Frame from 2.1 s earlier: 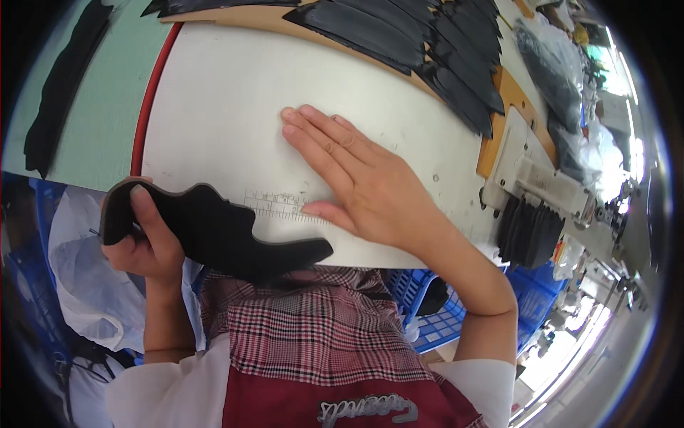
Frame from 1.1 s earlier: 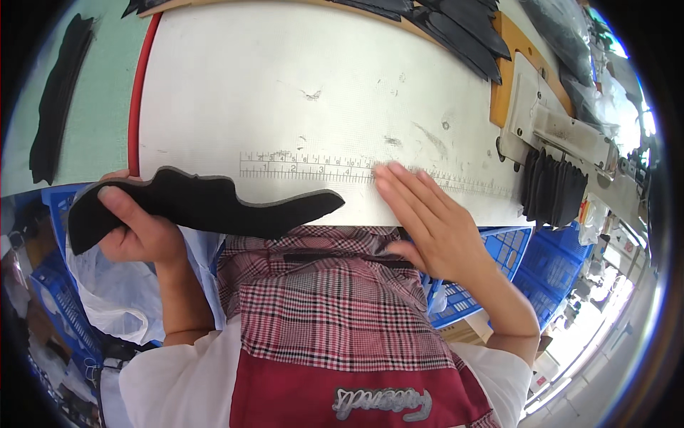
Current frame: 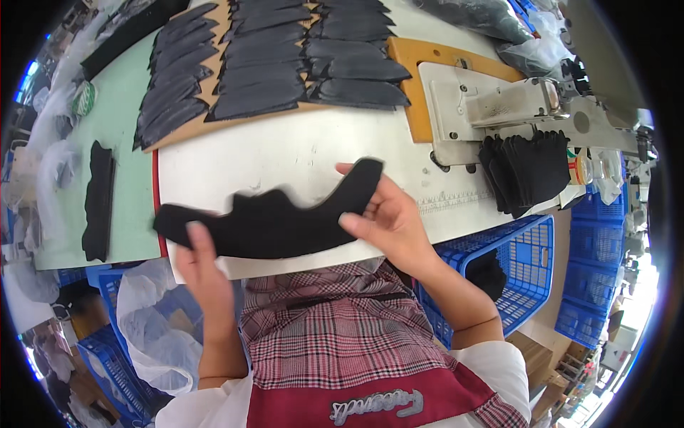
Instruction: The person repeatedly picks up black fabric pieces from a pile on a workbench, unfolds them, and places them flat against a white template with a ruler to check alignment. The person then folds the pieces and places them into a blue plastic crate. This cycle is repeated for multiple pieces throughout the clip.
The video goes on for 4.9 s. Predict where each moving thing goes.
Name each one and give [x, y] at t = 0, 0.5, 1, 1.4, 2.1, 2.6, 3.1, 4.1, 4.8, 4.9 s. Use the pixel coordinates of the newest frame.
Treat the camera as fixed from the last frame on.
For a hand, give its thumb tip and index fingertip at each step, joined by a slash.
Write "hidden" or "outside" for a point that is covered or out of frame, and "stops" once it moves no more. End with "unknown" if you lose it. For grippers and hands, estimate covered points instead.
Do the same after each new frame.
black wavy-edged fabric piece: [273, 228] [344, 193] [342, 182] stops
small black half-oval patch: hidden [354, 67] [355, 51] [368, 47] [316, 109] [357, 215] [349, 211] stops
left hand: [190, 226]/[204, 217] [318, 234]/[305, 192] [364, 109]/[355, 77] [359, 50]/[338, 43] [273, 87]/[263, 70] [305, 228]/[299, 223] [307, 222]/[300, 205] [302, 219]/[295, 192] [305, 220]/[297, 195] [307, 221]/[298, 195]
right hand: [346, 223]/[344, 167] [427, 113]/[437, 96] [401, 73]/[407, 77] [383, 55]/[383, 51] [358, 138]/[324, 114] [399, 210]/[399, 188] [397, 199]/[398, 190] stops

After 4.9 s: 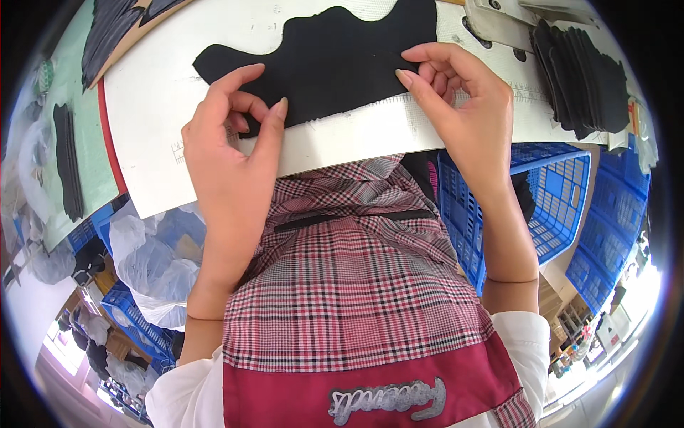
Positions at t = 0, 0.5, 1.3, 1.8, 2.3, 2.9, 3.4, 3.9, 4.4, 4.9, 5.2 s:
black wavy-edged fabric piece: [331, 53] [335, 58] [380, 132] [67, 154] [66, 164] stops
black wavy-edged fabric piece: hidden hidden hidden [605, 91] [342, 61] [317, 57] stops
small black half-oval patch: hidden hidden hidden hidden outside outside hidden hidden [337, 95] [346, 103] [333, 88]
left hand: [280, 110]/[263, 76] [378, 174]/[327, 67] [336, 181]/[366, 144] [78, 177]/[66, 166] [281, 61]/[280, 27] outside outside unknown
right hand: [406, 78]/[411, 59] [405, 77]/[413, 53] [583, 97]/[597, 89] [593, 133]/[607, 99] [303, 133]/[311, 74] outside outside outside [395, 75]/[394, 62] [441, 84]/[445, 74] [410, 70]/[412, 58]

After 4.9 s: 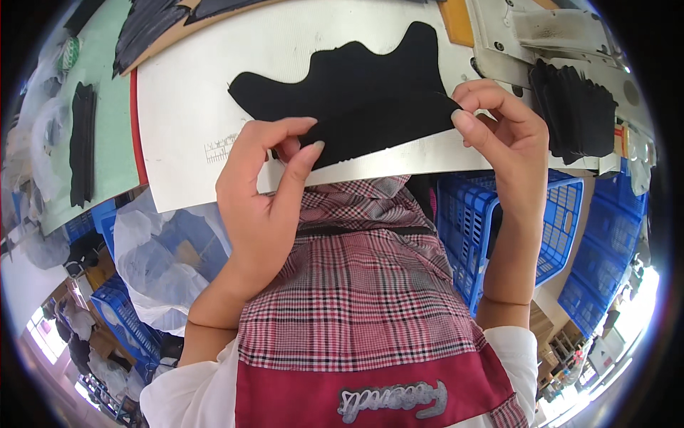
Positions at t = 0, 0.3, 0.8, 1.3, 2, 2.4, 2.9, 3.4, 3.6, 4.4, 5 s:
black wavy-edged fabric piece: [347, 77] [347, 77] [347, 77] [347, 77] [347, 77] [340, 93] [347, 88] [382, 159] [71, 75] [79, 140] [79, 140]
black wavy-edged fabric piece: hidden hidden hidden hidden hidden hidden hidden hidden [593, 111] [323, 79] [352, 71]
small black half-oval patch: [379, 123] [362, 111] [361, 112] [361, 113] [363, 113] [346, 119] hidden hidden hidden hidden hidden
left hand: [310, 144]/[304, 123] [313, 128]/[297, 104] [303, 122]/[290, 98] [304, 125]/[292, 99] [306, 126]/[294, 98] [439, 194]/[417, 102] [357, 205]/[316, 120] [333, 187]/[363, 148] [76, 134]/[66, 97] [291, 46]/[288, 12] outside
right hand: [449, 114]/[453, 106] [423, 101]/[425, 90] [418, 102]/[422, 84] [417, 105]/[421, 88] [417, 105]/[421, 92] [418, 106]/[418, 92] [377, 161]/[396, 107] [563, 122]/[578, 107] [592, 138]/[596, 122] [338, 109]/[354, 71] [430, 13]/outside

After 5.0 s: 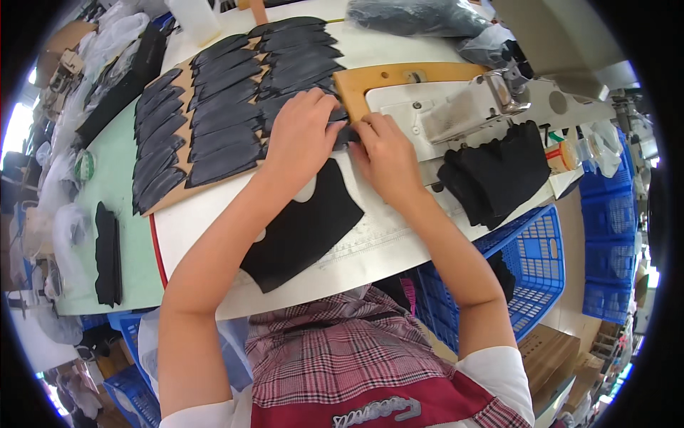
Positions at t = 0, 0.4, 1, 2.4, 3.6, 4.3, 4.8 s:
black wavy-edged fabric piece: [301, 233] [301, 233] [301, 233] [301, 233] [301, 233] [265, 245] [295, 228]
small black half-oval patch: [340, 134] [342, 131] [208, 84] [299, 251] [302, 245] hidden hidden
left hand: [334, 129]/[328, 114] [332, 111]/[327, 105] [174, 73]/[181, 73] [273, 256]/[260, 243] [273, 251]/[259, 236] [333, 255]/[313, 214] [314, 301]/[267, 244]
right hand: [356, 146]/[355, 133] [361, 142]/[362, 133] [303, 129]/[306, 104] [355, 227]/[360, 218] [346, 221]/[349, 208] [346, 221]/[351, 210] [296, 290]/[282, 252]

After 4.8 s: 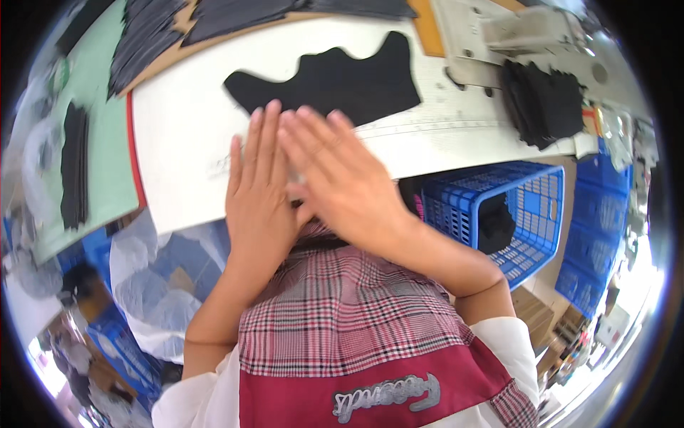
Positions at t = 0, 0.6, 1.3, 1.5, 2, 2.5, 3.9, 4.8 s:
black wavy-edged fabric piece: [333, 88] [363, 143] [75, 149] [71, 166] stops
black wavy-edged fabric piece: hidden hidden [354, 103] [329, 102] [358, 90] stops
small black half-oval patch: hidden hidden [356, 0] [356, 0] [330, 6] [374, 8] [347, 113] [361, 92]
left hand: [334, 197]/[283, 116] [345, 189]/[362, 152] [92, 142]/[73, 136] [214, 59]/[205, 37] [393, 23]/[393, 6] outside [293, 111]/[283, 108] [283, 114]/[272, 105]
right hand: [315, 180]/[305, 124] [533, 114]/[546, 104] [325, 175]/[323, 132] [338, 121]/[351, 85] [418, 21]/[422, 15] [412, 18]/[405, 4] [388, 122]/[389, 113] [437, 93]/[436, 80]

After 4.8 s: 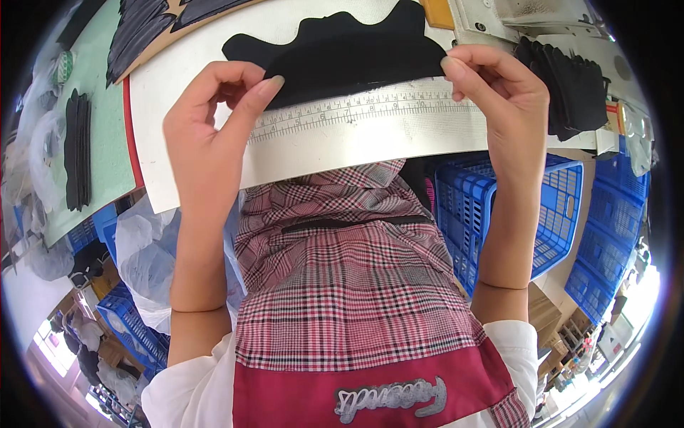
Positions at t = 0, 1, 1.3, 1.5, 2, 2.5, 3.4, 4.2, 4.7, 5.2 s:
black wavy-edged fabric piece: [337, 34] [337, 34] [337, 34] [337, 34] [342, 52] [316, 61] [134, 64] [69, 147] stops
black wavy-edged fabric piece: hidden hidden hidden hidden hidden hidden hidden [329, 71] [316, 95] [318, 88]
left hand: [273, 90]/[261, 80] [290, 93]/[277, 69] [289, 94]/[275, 67] [288, 94]/[275, 67] [314, 94]/[296, 50] [337, 172]/[284, 88] [134, 128]/[135, 84] [287, 13]/outside [219, 13]/[211, 9] outside
right hand: [445, 68]/[444, 54] [410, 72]/[416, 50] [409, 70]/[416, 55] [408, 69]/[417, 54] [407, 74]/[406, 66] [357, 115]/[359, 66] [573, 118]/[581, 104] [280, 166]/[293, 101] [328, 141]/[340, 79] [352, 70]/[363, 41]

